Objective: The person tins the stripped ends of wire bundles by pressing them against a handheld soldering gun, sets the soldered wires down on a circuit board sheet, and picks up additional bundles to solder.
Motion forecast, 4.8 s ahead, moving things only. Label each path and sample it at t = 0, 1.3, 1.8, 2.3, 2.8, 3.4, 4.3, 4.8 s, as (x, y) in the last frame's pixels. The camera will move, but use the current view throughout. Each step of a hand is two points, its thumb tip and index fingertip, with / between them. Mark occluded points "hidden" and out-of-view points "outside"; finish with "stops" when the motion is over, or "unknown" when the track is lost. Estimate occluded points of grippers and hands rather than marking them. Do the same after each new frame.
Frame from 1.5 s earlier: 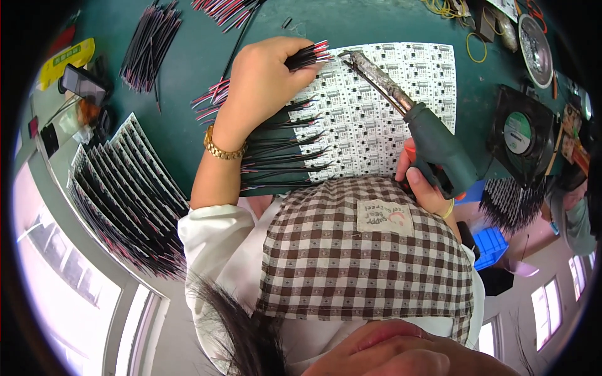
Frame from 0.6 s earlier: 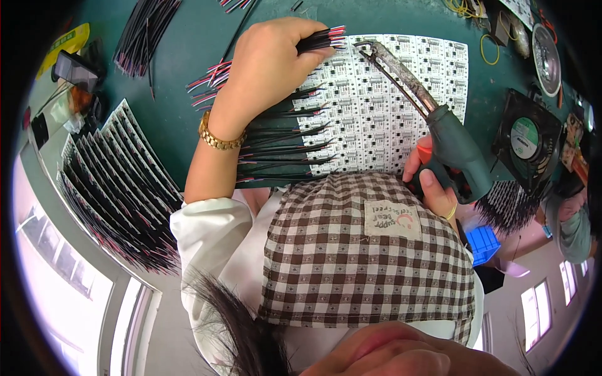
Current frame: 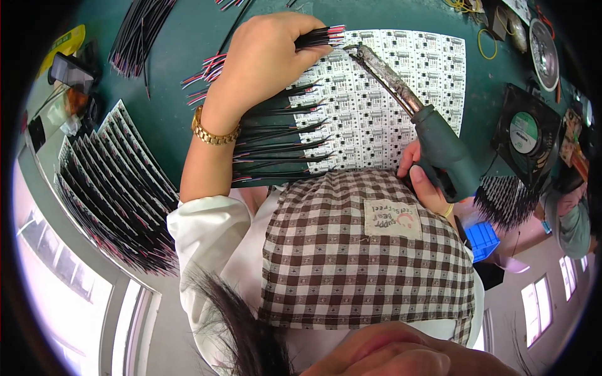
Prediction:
green soldering gun: (433, 130) (444, 129) (423, 136) (421, 131) (414, 136) (409, 137) (417, 145) (408, 137)
bundle of black wires with red and white tips: (307, 40) (229, 4) (309, 57) (310, 62) (317, 84) (319, 84) (320, 83) (314, 81)
left hand: (325, 49)/(318, 28) (252, 4)/outside (329, 64)/(317, 50) (318, 65)/(322, 47) (312, 82)/(325, 69) (300, 75)/(324, 62) (307, 77)/(319, 65) (304, 74)/(319, 65)
right hand: (408, 169)/(408, 140) (416, 168)/(422, 137) (394, 181)/(398, 144) (393, 172)/(389, 160) (388, 180)/(395, 145) (384, 179)/(388, 147) (390, 181)/(388, 165) (384, 179)/(379, 165)

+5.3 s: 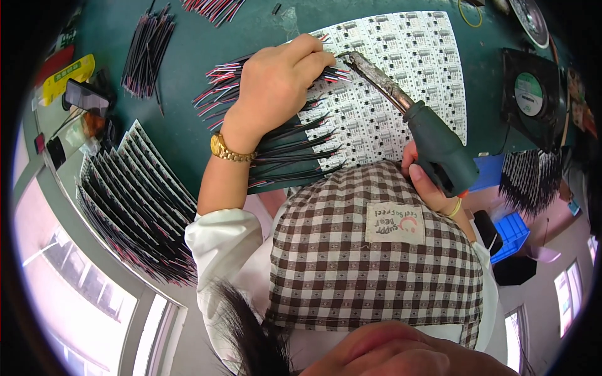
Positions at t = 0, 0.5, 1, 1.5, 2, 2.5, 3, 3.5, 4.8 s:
green soldering gun: (423, 124) (432, 127) (420, 126) (439, 128) (433, 136) (427, 139) (434, 142) (429, 139) (427, 152)
bundle of black wires with red and white tips: (325, 73) (322, 74) (322, 74) (323, 75) (242, 87) (325, 89) (324, 87) (316, 85) (320, 96)
left hand: (315, 67)/(326, 60) (311, 65)/(325, 59) (305, 63)/(329, 60) (304, 65)/(329, 60) (265, 79)/(256, 58) (318, 96)/(327, 79) (310, 87)/(329, 74) (321, 85)/(324, 72) (327, 98)/(326, 84)
right hand: (402, 172)/(403, 151) (412, 172)/(409, 158) (402, 175)/(403, 153) (415, 172)/(411, 152) (410, 177)/(409, 144) (402, 180)/(404, 144) (410, 177)/(408, 155) (407, 180)/(408, 147) (404, 190)/(405, 175)

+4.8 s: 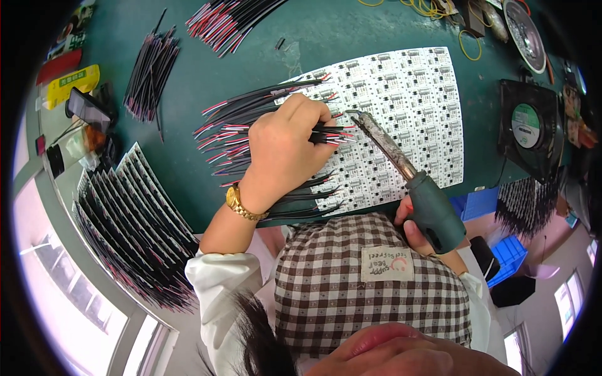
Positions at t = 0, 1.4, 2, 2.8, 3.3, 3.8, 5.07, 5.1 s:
green soldering gun: (422, 188) (429, 188) (428, 189) (439, 202) (445, 176) (445, 166) (436, 183) (437, 186)
bundle of black wires with red and white tips: (318, 134) (332, 136) (332, 137) (329, 135) (235, 160) (329, 138) (316, 139) (316, 139)
left hand: (325, 136)/(325, 123) (314, 125)/(333, 117) (316, 123)/(335, 119) (316, 124)/(333, 116) (307, 133)/(319, 120) (315, 137)/(337, 120) (314, 128)/(320, 122) (313, 129)/(320, 122)
right hand: (399, 226)/(400, 212) (403, 227)/(406, 204) (404, 232)/(406, 200) (411, 239)/(413, 202) (415, 214)/(417, 183) (416, 204)/(418, 172) (406, 207)/(405, 184) (407, 212)/(404, 190)

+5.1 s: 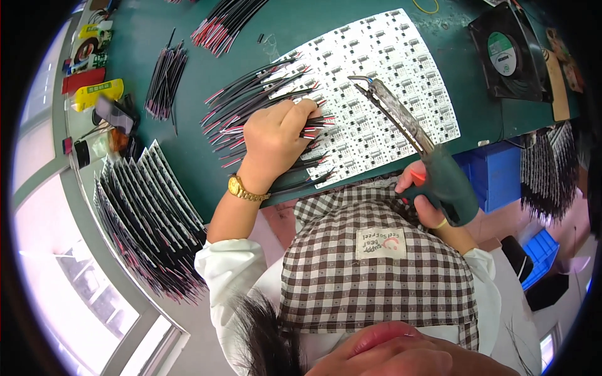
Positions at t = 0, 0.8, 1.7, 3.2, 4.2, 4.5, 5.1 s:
green soldering gun: (438, 164) (409, 155) (420, 153) (420, 153) (415, 157) (415, 157) (426, 153)
bundle of black wires with red and white tips: (309, 127) (313, 120) (310, 105) (319, 120) stops
left hand: (307, 119)/(310, 110) (315, 119)/(317, 105) (304, 109)/(314, 93) (308, 112)/(322, 99) (299, 119)/(328, 99) stops
right hand: (409, 196)/(403, 171) (399, 197)/(394, 173) (405, 197)/(402, 182) (404, 200)/(403, 162) (401, 201)/(399, 178) (400, 201)/(396, 178) (410, 203)/(408, 160)

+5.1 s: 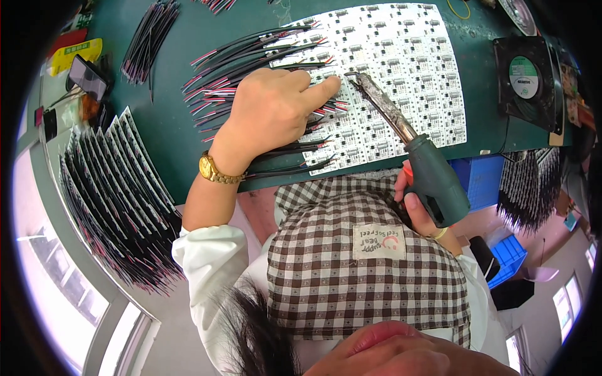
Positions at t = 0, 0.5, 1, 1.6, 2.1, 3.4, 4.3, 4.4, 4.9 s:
green soldering gun: (423, 156) (418, 155) (419, 158) (445, 152) (439, 157) (431, 163) (422, 169) (421, 170) (434, 172)
bundle of black wires with red and white tips: (320, 110) (320, 106) (319, 103) (314, 102) (281, 88) (324, 117) (330, 123) stops
left hand: (296, 99)/(335, 83) (294, 98)/(335, 82) (294, 98)/(335, 82) (291, 99)/(334, 80) (289, 85)/(282, 69) (312, 104)/(337, 85) (319, 113)/(335, 99) (318, 113)/(336, 100) (313, 112)/(339, 94)
right hand: (402, 203)/(403, 159) (396, 199)/(400, 163) (398, 201)/(396, 183) (416, 191)/(419, 155) (414, 198)/(415, 163) (405, 203)/(409, 163) (399, 208)/(401, 182) (400, 207)/(402, 181) (407, 210)/(409, 182)

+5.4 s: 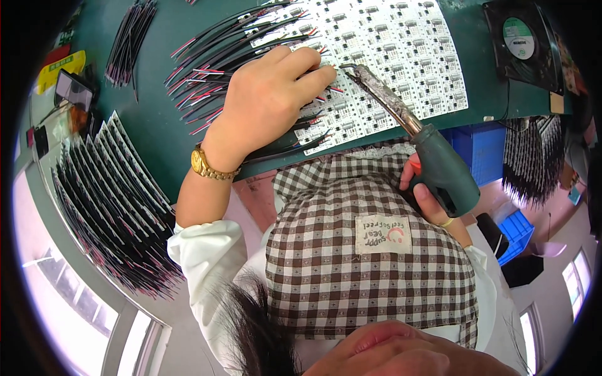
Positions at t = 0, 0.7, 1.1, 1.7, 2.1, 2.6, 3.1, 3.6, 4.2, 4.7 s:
green soldering gun: (432, 146) (435, 147) (422, 145) (429, 141) (437, 139) (439, 138) (431, 150) (419, 150) (434, 150) (424, 148)
bundle of black wires with red and white tips: (318, 95) (314, 95) (315, 94) (314, 95) (120, 123) (297, 97) (306, 106) (308, 106) (301, 96) (303, 98)
left hand: (300, 82)/(326, 71) (301, 80)/(326, 70) (304, 82)/(327, 73) (301, 85)/(325, 73) (123, 96)/(117, 83) (308, 95)/(303, 78) (319, 97)/(318, 91) (318, 97)/(319, 92) (314, 94)/(315, 85) (317, 95)/(318, 87)
right hand: (412, 192)/(407, 153) (410, 185)/(405, 166) (406, 192)/(402, 163) (413, 187)/(404, 143) (416, 181)/(411, 148) (419, 182)/(415, 137) (413, 193)/(407, 157) (405, 191)/(404, 167) (415, 187)/(411, 171) (410, 191)/(410, 172)

